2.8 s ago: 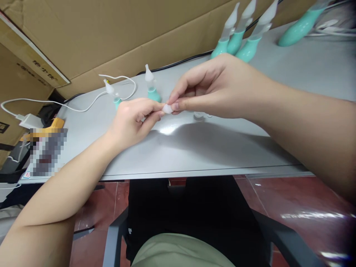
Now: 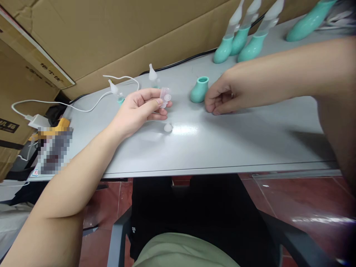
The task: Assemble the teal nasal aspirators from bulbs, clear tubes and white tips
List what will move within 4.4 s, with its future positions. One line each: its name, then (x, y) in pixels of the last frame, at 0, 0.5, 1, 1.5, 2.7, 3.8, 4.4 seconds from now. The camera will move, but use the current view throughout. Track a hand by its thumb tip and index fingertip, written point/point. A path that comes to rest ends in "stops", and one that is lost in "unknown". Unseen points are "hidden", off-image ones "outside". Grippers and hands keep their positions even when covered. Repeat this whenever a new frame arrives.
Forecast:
clear tube: (165, 97) (167, 97) (169, 95) (169, 96) (170, 101) (164, 104) (187, 60)
small translucent valve cap: hidden (182, 98) (173, 94) (173, 95) (174, 99) hidden (189, 54)
left hand: (162, 102)/(168, 98) (166, 100)/(168, 97) (172, 97)/(169, 94) (173, 97)/(168, 95) (175, 106)/(172, 103) (178, 102)/(169, 106) (172, 102)/(171, 90)

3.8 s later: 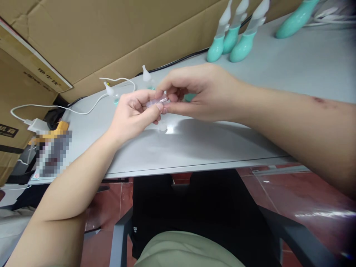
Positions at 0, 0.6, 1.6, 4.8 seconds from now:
teal bulb: (189, 97) (189, 97) (165, 102) (150, 107)
clear tube: (159, 104) (179, 60) (160, 83) (166, 100)
small translucent valve cap: hidden (180, 54) (160, 78) hidden
left hand: (171, 101)/(164, 106) (166, 101)/(165, 90) (169, 108)/(166, 93) (158, 108)/(156, 103)
right hand: (153, 114)/(157, 103) (173, 71)/(170, 67) (154, 86)/(160, 84) (162, 105)/(169, 112)

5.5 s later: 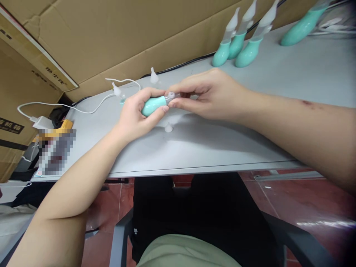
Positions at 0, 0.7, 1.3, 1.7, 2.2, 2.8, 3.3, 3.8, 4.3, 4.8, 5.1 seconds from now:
teal bulb: (153, 106) (151, 105) (150, 108) (152, 110) (153, 115) (156, 118) (156, 118) (158, 119) (157, 109) (175, 108) (181, 92)
clear tube: (172, 97) (164, 93) (165, 98) (166, 101) (167, 108) (168, 112) (169, 112) (168, 112) (167, 100) (179, 92) (185, 78)
white pointed tip: (169, 128) (169, 126) (180, 86) (177, 92) (176, 103) (177, 108) (177, 107) (175, 109) (177, 92) (185, 79) (189, 65)
left hand: (171, 105)/(165, 100) (166, 105)/(160, 101) (171, 103)/(166, 106) (171, 107)/(168, 109) (171, 112)/(167, 117) (170, 116)/(165, 120) (170, 116)/(165, 120) (169, 117)/(162, 122) (174, 104)/(168, 108) (173, 119)/(176, 101) (168, 122)/(171, 115)

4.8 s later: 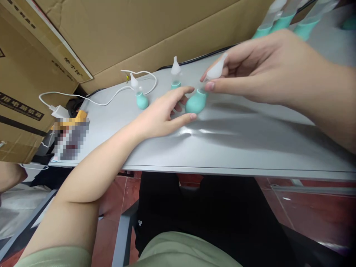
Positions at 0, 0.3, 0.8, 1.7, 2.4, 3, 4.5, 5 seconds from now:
teal bulb: (196, 102) (207, 86) (200, 87) (206, 82) stops
clear tube: (205, 85) (213, 69) (204, 72) (204, 69) stops
white pointed tip: (216, 69) (220, 53) (205, 59) stops
teal bulb: (142, 101) (142, 101) (142, 101) (142, 101) (141, 102) (145, 104) (150, 107) (148, 104)
clear tube: (138, 90) (138, 90) (138, 90) (138, 90) (136, 90) (144, 92) (161, 100) (160, 96)
white pointed tip: (134, 82) (134, 82) (134, 82) (134, 82) (132, 82) (143, 81) (173, 94) (175, 90)
left hand: (191, 116)/(195, 96) (185, 118)/(188, 111) (182, 125)/(188, 123) (125, 62)/(115, 60) (142, 95)/(139, 89) (153, 97)/(148, 97) (166, 113)/(160, 112) (163, 116)/(161, 109)
right hand: (187, 84)/(203, 87) (199, 72)/(215, 71) (197, 91)/(204, 85) (201, 104)/(207, 92) (210, 104)/(220, 102) (192, 124)/(195, 117) (148, 106)/(162, 99) (144, 101)/(164, 98)

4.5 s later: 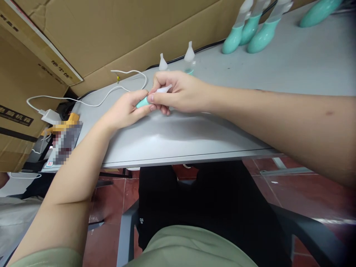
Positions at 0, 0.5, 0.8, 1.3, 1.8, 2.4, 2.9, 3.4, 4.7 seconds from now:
teal bulb: (142, 103) (141, 100) (141, 102) (132, 94) (143, 98) (142, 94) stops
clear tube: (152, 96) (152, 93) (152, 95) (153, 99) (153, 100) (153, 101) (149, 105) (146, 109) (140, 99)
white pointed tip: (164, 90) (164, 85) (167, 86) (169, 83) (165, 89) (161, 86) (153, 94) (153, 102) (152, 130)
left hand: (158, 108)/(152, 109) (155, 110)/(154, 105) (157, 113)/(152, 109) (140, 93)/(137, 95) (150, 102)/(146, 93) (143, 103)/(140, 84) (161, 114)/(141, 107) (159, 116)/(152, 118) (147, 111)/(142, 100)
right hand: (140, 103)/(154, 96) (137, 97)/(155, 94) (138, 100)/(154, 95) (139, 97)/(160, 91) (141, 110)/(157, 96) (135, 93)/(154, 91) (140, 102)/(151, 97) (144, 110)/(154, 104) (140, 108)/(151, 104)

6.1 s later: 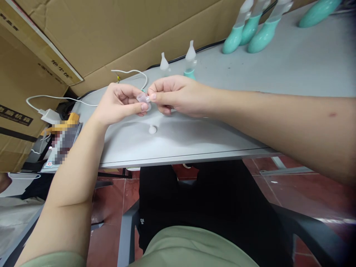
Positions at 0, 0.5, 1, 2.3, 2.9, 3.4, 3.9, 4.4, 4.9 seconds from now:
clear tube: (144, 101) (144, 101) (143, 101) (145, 109) (143, 116) (142, 117) (141, 118) stops
white pointed tip: (152, 130) (152, 130) (152, 130) (152, 130) (152, 130) (152, 130) (156, 119) (151, 94) (149, 88)
small translucent valve cap: (149, 99) (149, 100) (148, 99) (154, 108) hidden hidden hidden hidden hidden
left hand: (153, 112)/(145, 104) (151, 114)/(145, 104) (153, 116)/(146, 104) (148, 120)/(146, 112) (144, 119)/(146, 111) (153, 126)/(151, 114) (160, 128)/(150, 123) (161, 97)/(142, 99) (159, 91)/(147, 95)
right hand: (135, 102)/(153, 102) (139, 105)/(154, 101) (138, 104)/(152, 101) (158, 111)/(155, 111) (160, 117)/(157, 117) (163, 113)/(157, 114) (154, 109)/(156, 109) (145, 104)/(152, 94) (141, 99)/(153, 93)

